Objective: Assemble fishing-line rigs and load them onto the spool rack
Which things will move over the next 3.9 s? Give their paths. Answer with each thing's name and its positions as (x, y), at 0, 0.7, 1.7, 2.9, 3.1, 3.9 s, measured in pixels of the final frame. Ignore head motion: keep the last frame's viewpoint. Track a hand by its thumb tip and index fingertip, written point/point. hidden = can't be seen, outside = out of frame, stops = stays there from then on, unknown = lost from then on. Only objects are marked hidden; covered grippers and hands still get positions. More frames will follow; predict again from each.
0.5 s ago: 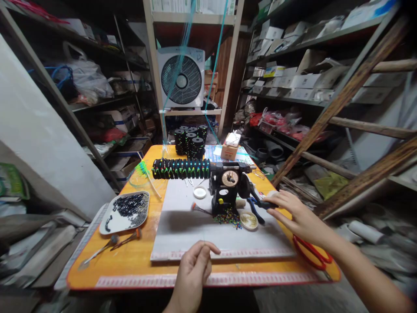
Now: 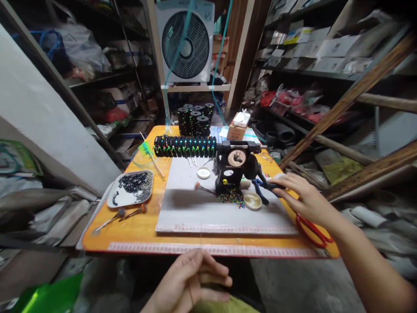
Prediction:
black winder crank handle: (270, 185) (274, 178) (279, 150) (279, 158) (265, 154) (261, 154)
thin fishing line: (201, 235) hidden (205, 194) hidden hidden hidden
right hand: (275, 189)/(267, 183) (280, 183)/(273, 176) (203, 161)/(191, 170) (274, 167)/(274, 149) (257, 163)/(260, 150) (252, 161)/(255, 158)

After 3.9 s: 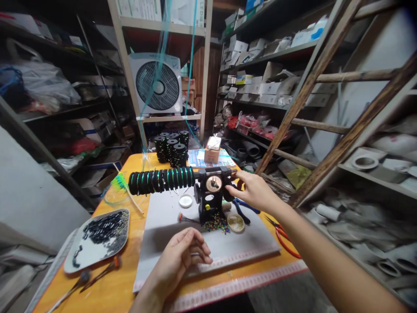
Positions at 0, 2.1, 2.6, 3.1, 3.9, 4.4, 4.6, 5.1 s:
black winder crank handle: (235, 178) (245, 195) stops

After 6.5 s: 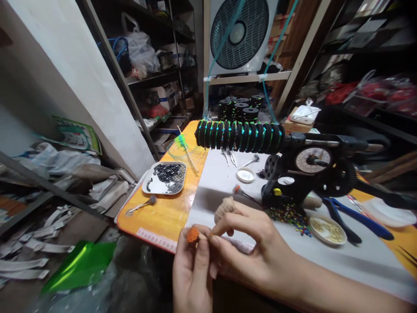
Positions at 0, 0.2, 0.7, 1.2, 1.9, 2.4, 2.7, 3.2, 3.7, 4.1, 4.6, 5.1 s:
bunch of orange line stoppers: (194, 236) (175, 239) (197, 241) (158, 263) (182, 255) (136, 242) (153, 209) (167, 214) stops
bunch of grey line stoppers: (150, 202) (150, 202) (150, 202) (150, 202) (150, 202) (150, 202) (150, 202) (150, 200) (175, 221) (210, 231) (211, 236) (204, 236)
left hand: (207, 238)/(205, 234) (190, 239)/(193, 252) (203, 244)/(201, 236) (171, 253)/(176, 260) (192, 246)/(194, 255) (148, 243)/(146, 249) (155, 212)/(157, 213) (145, 204)/(151, 198) (167, 218)/(170, 224) (222, 230)/(221, 237) (220, 233)/(218, 245) (215, 234)/(215, 241)
right hand: (216, 238)/(214, 249) (212, 239)/(206, 248) (217, 241)/(209, 248) (214, 241)/(204, 248) (209, 250)/(202, 250) (216, 239)/(212, 248) (221, 239)/(210, 251) (221, 227)/(212, 231) (225, 232)/(217, 235) (227, 230)/(219, 227) (227, 233)/(219, 235) (227, 237)/(222, 242)

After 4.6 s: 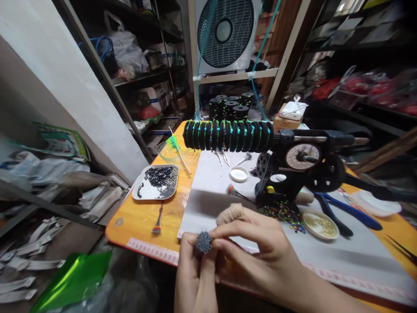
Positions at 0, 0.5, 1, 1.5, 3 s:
bunch of grey line stoppers: (204, 243) (196, 243) (164, 242) (178, 237) hidden
left hand: (211, 240)/(211, 252) (207, 241)/(208, 248) (181, 242)/(187, 245) (192, 242)/(198, 247) (169, 184)/(164, 187)
right hand: (219, 240)/(211, 243) (219, 244)/(214, 251) (217, 244)/(207, 247) (216, 247)/(205, 246) (223, 229)/(213, 237)

